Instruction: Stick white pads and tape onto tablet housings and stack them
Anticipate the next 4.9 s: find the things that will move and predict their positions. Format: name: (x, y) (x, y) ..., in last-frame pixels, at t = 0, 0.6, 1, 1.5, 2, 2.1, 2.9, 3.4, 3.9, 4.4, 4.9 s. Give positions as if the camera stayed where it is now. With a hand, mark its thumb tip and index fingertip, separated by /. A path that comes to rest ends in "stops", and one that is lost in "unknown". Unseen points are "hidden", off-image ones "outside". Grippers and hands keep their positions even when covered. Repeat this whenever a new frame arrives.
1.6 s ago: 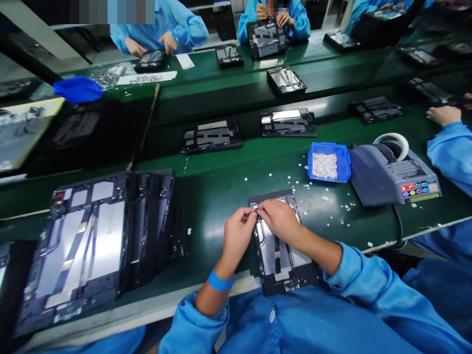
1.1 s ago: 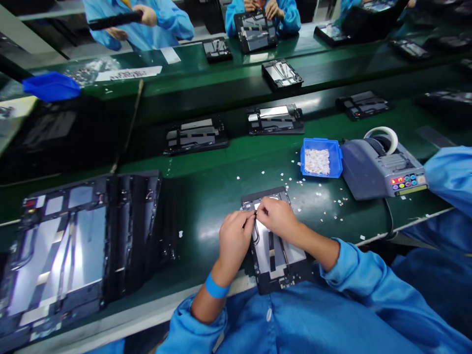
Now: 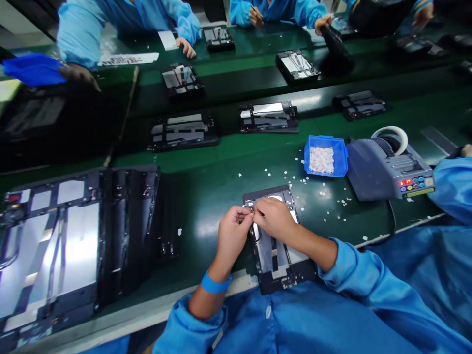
left hand: (252, 215)/(249, 214) (243, 213)/(243, 210) (242, 213)/(249, 206) (243, 215)/(252, 208) (237, 210)/(244, 205) (238, 211)/(244, 206) (242, 206)/(247, 201) (241, 209)/(247, 205) (240, 214)/(249, 209) stops
right hand: (257, 212)/(256, 217) (272, 193)/(272, 200) (256, 202)/(260, 210) (254, 203)/(261, 209) (265, 208)/(251, 205) (264, 210)/(250, 205) (264, 202)/(257, 201) (256, 203)/(256, 208) (263, 213)/(250, 211) (259, 215)/(250, 213) (413, 199)/(401, 204)

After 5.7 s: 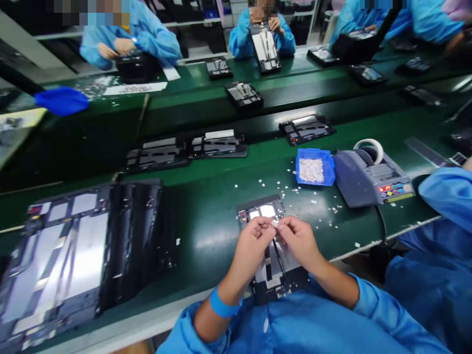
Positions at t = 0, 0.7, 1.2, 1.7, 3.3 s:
left hand: (273, 228)/(273, 224) (242, 230)/(247, 229) (242, 221)/(243, 225) (245, 211)/(246, 216) (244, 230)/(239, 219)
right hand: (277, 227)/(276, 232) (258, 214)/(250, 212) (259, 213)/(250, 213) (259, 212)/(251, 213) (280, 204)/(276, 202)

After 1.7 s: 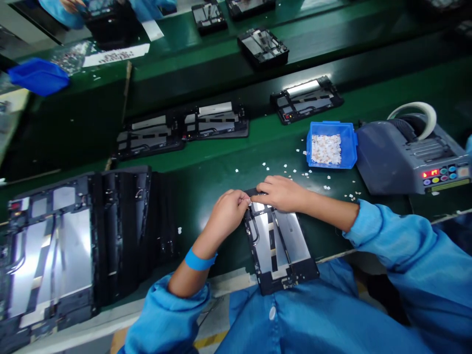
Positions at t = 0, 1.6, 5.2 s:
black tablet housing with silver panels: (279, 243) (278, 238) (35, 246)
black tablet housing with silver panels: (150, 136) (150, 136) (242, 193)
black tablet housing with silver panels: (215, 121) (215, 121) (245, 236)
left hand: (246, 200)/(248, 204) (247, 219)/(241, 207) (221, 214)/(218, 204)
right hand: (262, 200)/(253, 200) (287, 192)/(282, 189) (268, 184)/(281, 166)

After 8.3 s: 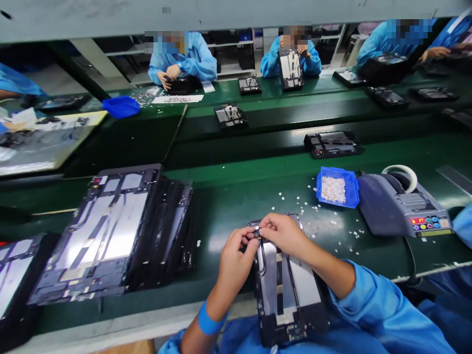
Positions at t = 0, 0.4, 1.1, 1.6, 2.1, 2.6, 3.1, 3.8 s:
left hand: (254, 238)/(256, 230) (255, 239)/(259, 238) (252, 235)/(252, 237) (253, 239)/(254, 240) (254, 236)/(252, 238) (243, 238)/(248, 234) (249, 237)/(255, 228) (241, 227)/(253, 220)
right hand: (260, 232)/(259, 231) (262, 235)/(261, 239) (342, 191)/(343, 194) (263, 234)/(264, 238) (322, 199)/(320, 204) (261, 223)/(265, 231) (262, 224)/(265, 231) (269, 238)/(257, 235)

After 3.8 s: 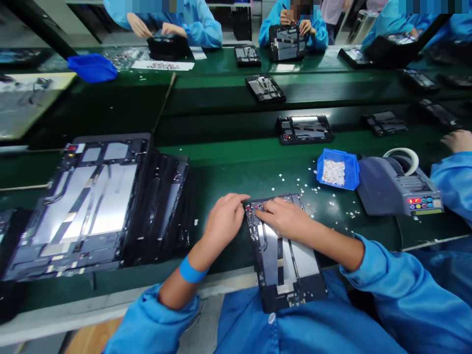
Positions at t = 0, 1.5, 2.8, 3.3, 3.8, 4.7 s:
left hand: (240, 207)/(252, 201) (279, 215)/(278, 206) (254, 217)/(256, 223) (258, 204)/(258, 210) (258, 204)/(258, 210) (256, 212)/(251, 204)
right hand: (268, 218)/(255, 215) (305, 217)/(307, 223) (272, 208)/(263, 205) (271, 207)/(264, 206) (271, 208)/(265, 207) (276, 203)/(265, 200)

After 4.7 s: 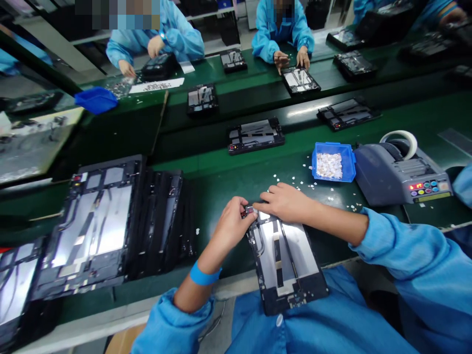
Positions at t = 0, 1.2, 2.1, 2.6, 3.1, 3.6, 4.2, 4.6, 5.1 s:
black tablet housing with silver panels: (285, 256) (77, 234) (85, 230) stops
black tablet housing with silver panels: (255, 136) hidden (231, 197) (276, 250) (282, 248) (286, 248) stops
left hand: (251, 216)/(247, 208) (33, 225)/(50, 219) (238, 213)/(239, 193) (256, 245)/(257, 226) (263, 254)/(258, 228) (248, 207)/(259, 205) (255, 216)/(256, 211) (254, 217)/(257, 218) (255, 212)/(252, 213)

